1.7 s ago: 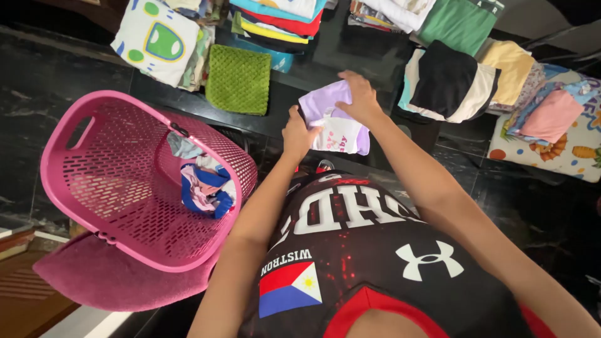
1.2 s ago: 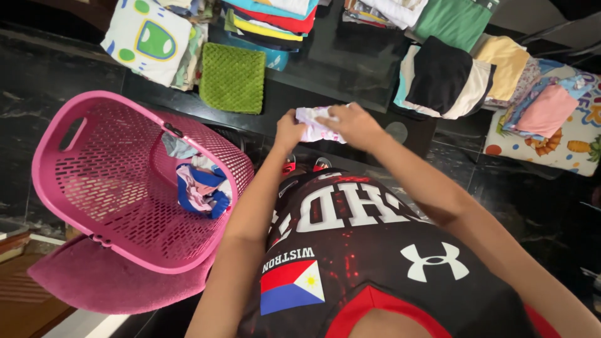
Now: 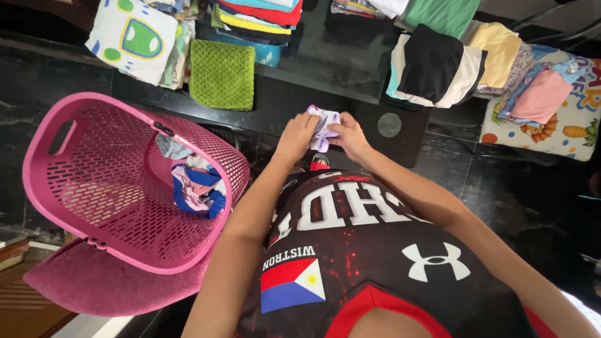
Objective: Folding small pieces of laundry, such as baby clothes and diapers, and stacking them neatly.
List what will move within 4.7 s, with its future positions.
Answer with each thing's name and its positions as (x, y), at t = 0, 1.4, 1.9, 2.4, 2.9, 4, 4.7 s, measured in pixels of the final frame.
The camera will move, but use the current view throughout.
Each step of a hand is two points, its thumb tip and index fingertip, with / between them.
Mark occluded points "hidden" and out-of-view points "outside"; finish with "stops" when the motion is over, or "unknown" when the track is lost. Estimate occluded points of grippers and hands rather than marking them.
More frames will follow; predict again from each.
purple and white baby underwear: (323, 128) (325, 133) (319, 139) (324, 133) (335, 105) (294, 87) (240, 92)
left hand: (311, 134)/(317, 120) (318, 128)/(316, 125) (315, 132)/(318, 122) (316, 120)/(318, 114) (317, 113)/(324, 105) (272, 70)/(283, 72) (251, 114)/(228, 96)
right hand: (329, 126)/(333, 122) (332, 130)/(331, 122) (329, 141)/(315, 127) (337, 131)/(321, 119) (347, 88)/(339, 86) (291, 75)/(290, 69) (255, 104)/(231, 89)

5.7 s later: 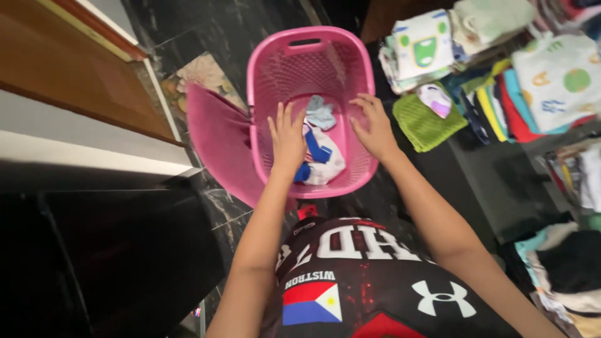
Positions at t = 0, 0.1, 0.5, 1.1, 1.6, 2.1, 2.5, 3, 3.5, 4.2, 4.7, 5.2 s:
light blue baby underwear: (319, 114) (319, 114) (319, 114) (319, 114) (336, 125) (366, 146) (418, 187) (476, 212) (469, 240) (485, 254) (490, 223) (431, 214)
left hand: (298, 131)/(302, 109) (298, 136)/(299, 112) (302, 141)/(303, 113) (301, 128)/(300, 112) (320, 145)/(313, 115) (383, 133)/(391, 111) (436, 171)/(435, 166) (464, 199)/(467, 195) (493, 204)/(499, 206) (488, 213)/(498, 213) (507, 182)/(504, 172) (408, 205)/(410, 205)
right hand: (351, 122)/(352, 103) (342, 114)/(345, 97) (327, 133)/(328, 134) (322, 129)/(324, 131) (313, 139)/(312, 131) (384, 138)/(399, 120) (466, 204)/(462, 195) (522, 265)/(532, 264) (515, 309)/(515, 299) (530, 315)/(543, 320) (513, 289)/(533, 283) (422, 218)/(426, 213)

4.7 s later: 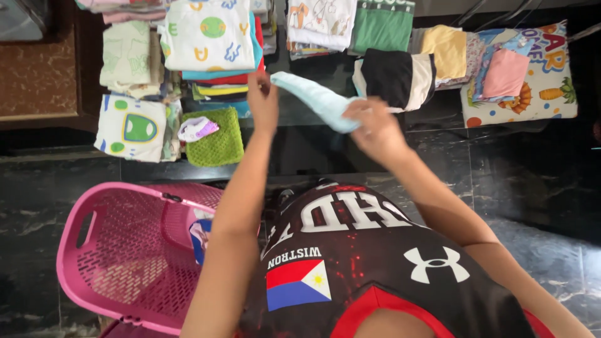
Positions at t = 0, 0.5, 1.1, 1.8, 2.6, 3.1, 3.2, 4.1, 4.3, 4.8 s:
light blue baby underwear: (319, 100) (316, 132) (309, 143) (307, 147) (316, 154) (317, 152) (318, 153) (304, 151) (304, 151) (317, 134)
left hand: (278, 80)/(270, 78) (294, 153)/(297, 150) (284, 145)/(284, 149) (287, 150)/(280, 148) (297, 155)/(299, 144) (309, 163)/(306, 155) (305, 158)/(305, 155) (297, 153)/(297, 141) (295, 147)/(292, 142) (286, 147)/(294, 143)
right hand: (356, 126)/(346, 115) (298, 154)/(297, 147) (288, 129)/(277, 108) (304, 161)/(295, 153) (318, 144)/(320, 138) (323, 149)/(324, 138) (323, 148)/(324, 138) (311, 164)/(295, 163) (308, 165)/(292, 160) (305, 122)/(301, 120)

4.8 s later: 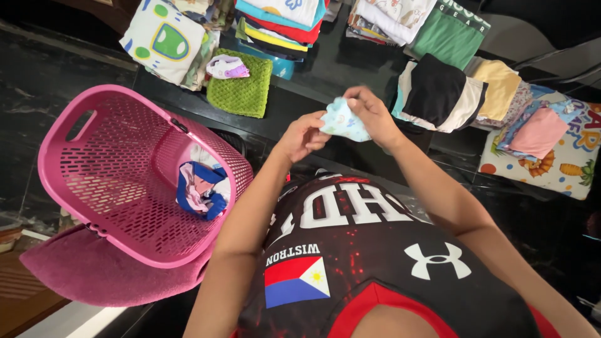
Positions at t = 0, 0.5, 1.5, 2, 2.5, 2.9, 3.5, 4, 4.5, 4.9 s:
light blue baby underwear: (345, 120) (316, 120) (249, 80) (261, 81) stops
white printed washcloth: (204, 157) (204, 157) (204, 157) (204, 157) (204, 157) (204, 157) (155, 204) (94, 192) (352, 108) (413, 109)
left hand: (320, 121)/(330, 119) (291, 99)/(298, 107) (238, 118)/(234, 108) (187, 191)/(179, 178) (186, 200)/(174, 186) (186, 195)/(166, 176) (195, 196)/(171, 184) (197, 189)/(181, 168) (342, 144)/(345, 138) (386, 114)/(382, 90)
right hand: (350, 101)/(344, 98) (317, 113)/(298, 112) (251, 91)/(238, 74) (205, 143)/(192, 136) (224, 149)/(225, 147) (238, 145)/(236, 140) (206, 183)/(210, 183) (188, 156)/(173, 140) (377, 58)/(349, 52) (403, 130)/(431, 96)

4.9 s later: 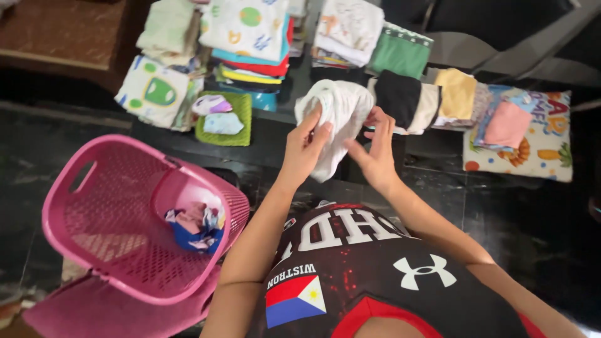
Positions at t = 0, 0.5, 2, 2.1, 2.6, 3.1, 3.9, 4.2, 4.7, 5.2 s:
white printed washcloth: (334, 120) (344, 139) (327, 133) (325, 133) (328, 132) (331, 140) (335, 148) (333, 143) (334, 144) (336, 135)
left hand: (329, 128)/(323, 106) (335, 128)/(336, 116) (301, 162)/(293, 161) (301, 156)/(293, 154) (299, 160)/(293, 144) (294, 170)/(302, 159) (309, 157)/(304, 148) (308, 135)/(295, 124) (325, 157)/(331, 138) (314, 124)/(327, 134)
right hand: (350, 140)/(372, 106) (365, 130)/(370, 100) (355, 164)/(361, 160) (355, 153)/(361, 154) (362, 158)/(372, 154) (361, 184)/(353, 165) (363, 138)/(367, 133) (366, 134)/(374, 131) (357, 142)/(376, 131) (354, 144)/(355, 124)

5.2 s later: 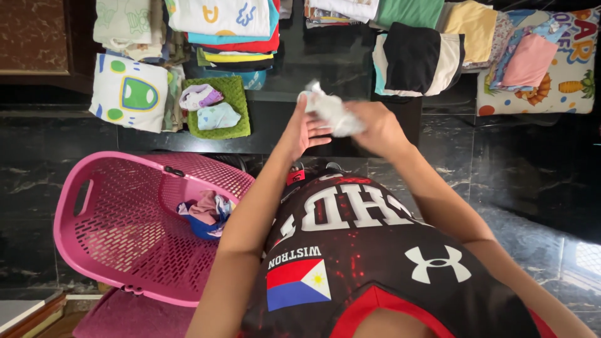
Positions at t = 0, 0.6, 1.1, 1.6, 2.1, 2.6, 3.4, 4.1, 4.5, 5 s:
purple and white baby underwear: (200, 97) (200, 97) (200, 97) (200, 97) (214, 101) (211, 78) (217, 97) (229, 96) (223, 100) (200, 115)
light blue baby underwear: (218, 116) (218, 116) (218, 116) (218, 116) (229, 113) (234, 92) (231, 119) (234, 118) (227, 124) (208, 137)
white printed washcloth: (333, 113) (312, 129) (306, 136) (223, 148) (206, 157) (225, 111) (240, 135) stops
left hand: (307, 104)/(324, 112) (303, 133)/(308, 124) (307, 131)/(308, 128) (232, 152)/(215, 144) (201, 158)/(199, 150) (231, 121)/(231, 108) (248, 117)/(219, 114) (241, 113)/(228, 120) (234, 120)/(214, 126) (190, 218)/(177, 209)
right hand: (354, 124)/(354, 102) (315, 122)/(310, 106) (306, 122)/(296, 115) (238, 103)/(223, 79) (245, 119)/(220, 95) (244, 98)/(224, 61) (249, 126)/(216, 97) (245, 101)/(229, 83) (245, 108)/(223, 78) (199, 183)/(172, 177)

